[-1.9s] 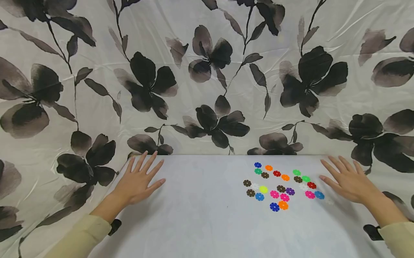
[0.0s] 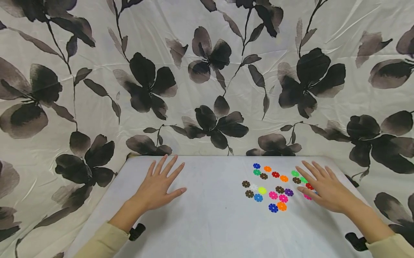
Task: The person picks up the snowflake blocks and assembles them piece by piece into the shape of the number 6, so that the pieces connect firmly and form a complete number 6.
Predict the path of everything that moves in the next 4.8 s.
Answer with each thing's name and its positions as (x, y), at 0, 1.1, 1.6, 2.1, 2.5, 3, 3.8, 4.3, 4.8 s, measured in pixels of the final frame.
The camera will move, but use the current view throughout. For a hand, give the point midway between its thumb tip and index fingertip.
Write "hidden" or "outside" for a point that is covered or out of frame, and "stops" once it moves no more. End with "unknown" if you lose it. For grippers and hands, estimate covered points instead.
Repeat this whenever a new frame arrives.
brown snowflake block: (246, 184) (246, 184) (246, 184) (246, 184) (246, 184) (246, 184) (246, 184) (240, 183) (233, 183)
left hand: (179, 175) (198, 179) (210, 178) (222, 180) (229, 182) (238, 182) (240, 182) (237, 183) (228, 184)
right hand: (289, 178) (274, 182) (269, 184) (262, 187) (258, 188) (256, 190) (256, 188) (255, 190) (249, 186)

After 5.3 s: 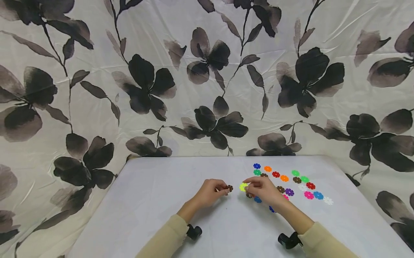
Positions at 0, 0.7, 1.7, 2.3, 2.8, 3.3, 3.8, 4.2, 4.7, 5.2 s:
brown snowflake block: (230, 188) (226, 192) (219, 194) (218, 193) (222, 194) (223, 195) (222, 195) (221, 195) (217, 196) (217, 198)
yellow snowflake block: (244, 187) (232, 190) (223, 191) (222, 190) (226, 191) (227, 192) (227, 192) (225, 193) stops
light blue snowflake block: (257, 200) hidden hidden (257, 198) (252, 195) (236, 193) (234, 190) (232, 191) (228, 192) (227, 191)
left hand: (223, 190) (222, 194) (213, 193) (211, 190) (215, 192) (216, 193) (215, 193) (215, 193) (212, 191) (216, 191)
right hand: (238, 183) (227, 188) (240, 187) (250, 198) (246, 196) (231, 189) (229, 188) (227, 188) (222, 190) (222, 186)

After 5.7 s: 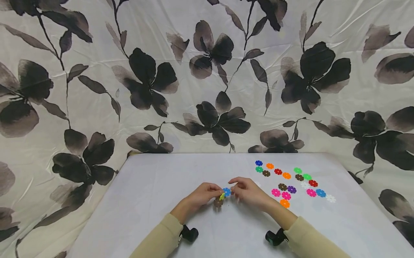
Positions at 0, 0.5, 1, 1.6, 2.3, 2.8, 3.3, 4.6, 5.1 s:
brown snowflake block: (219, 202) (218, 203) (220, 203) (221, 203) (220, 203) (217, 205) (223, 208) stops
white snowflake block: (256, 185) (256, 185) (256, 185) (249, 184) (233, 189) (231, 193) (228, 189) stops
right hand: (224, 185) (251, 184) (251, 184) (243, 184) (228, 189) (226, 195) (224, 189) (247, 189) (239, 184)

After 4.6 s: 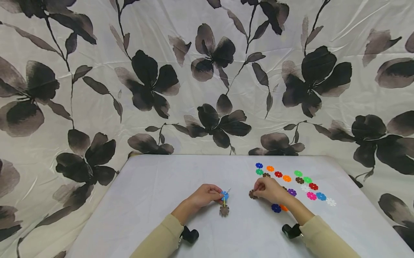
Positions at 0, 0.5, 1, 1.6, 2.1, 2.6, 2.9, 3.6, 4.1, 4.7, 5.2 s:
brown snowflake block: (224, 211) (224, 211) (224, 211) (222, 209) (221, 209) (220, 209) (223, 212) (220, 214) (231, 215) stops
yellow snowflake block: (224, 203) (225, 203) (225, 203) (224, 202) (223, 202) (221, 202) (225, 203) (220, 207) (227, 209) stops
light blue snowflake block: (225, 196) (225, 196) (225, 196) (226, 196) (224, 196) (222, 195) (225, 197) (219, 199) (223, 203) stops
white snowflake block: (228, 190) (229, 191) (228, 191) (229, 191) (227, 191) (226, 190) (229, 191) (222, 193) (224, 195) stops
brown snowflake block: (253, 194) (245, 190) (234, 187) (233, 188) (232, 187) (230, 187) (232, 188) (226, 187) (224, 189) stops
right hand: (247, 191) (239, 186) (229, 184) (228, 185) (226, 184) (225, 184) (225, 184) (220, 184) (220, 186) (238, 183) (264, 200)

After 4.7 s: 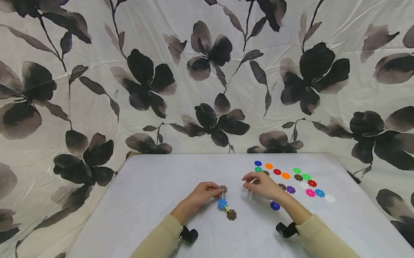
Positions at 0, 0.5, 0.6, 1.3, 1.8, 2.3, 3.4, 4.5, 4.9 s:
dark blue snowflake block: (275, 205) (275, 205) (274, 205) (269, 201) (245, 186) (231, 184) (227, 185) (225, 188) (225, 188)
right hand: (237, 182) (263, 198) (266, 202) (261, 195) (240, 183) (227, 181) (223, 181) (220, 182) (220, 183)

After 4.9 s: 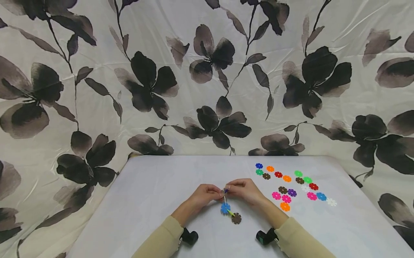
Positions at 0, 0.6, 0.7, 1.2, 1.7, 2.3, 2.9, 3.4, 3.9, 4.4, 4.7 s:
brown snowflake block: (237, 218) (244, 217) (245, 216) (246, 212) (246, 212) stops
yellow snowflake block: (231, 214) (237, 215) (237, 215) (240, 212) (239, 212) stops
orange snowflake block: (285, 206) (285, 206) (285, 206) (285, 206) (285, 206) (285, 206) (279, 207) (255, 194) (238, 186) (228, 183) (226, 185)
right hand: (221, 185) (217, 189) (218, 188) (222, 184) (253, 186) (279, 205) (271, 203) (249, 191) (233, 182) (222, 180) (220, 182)

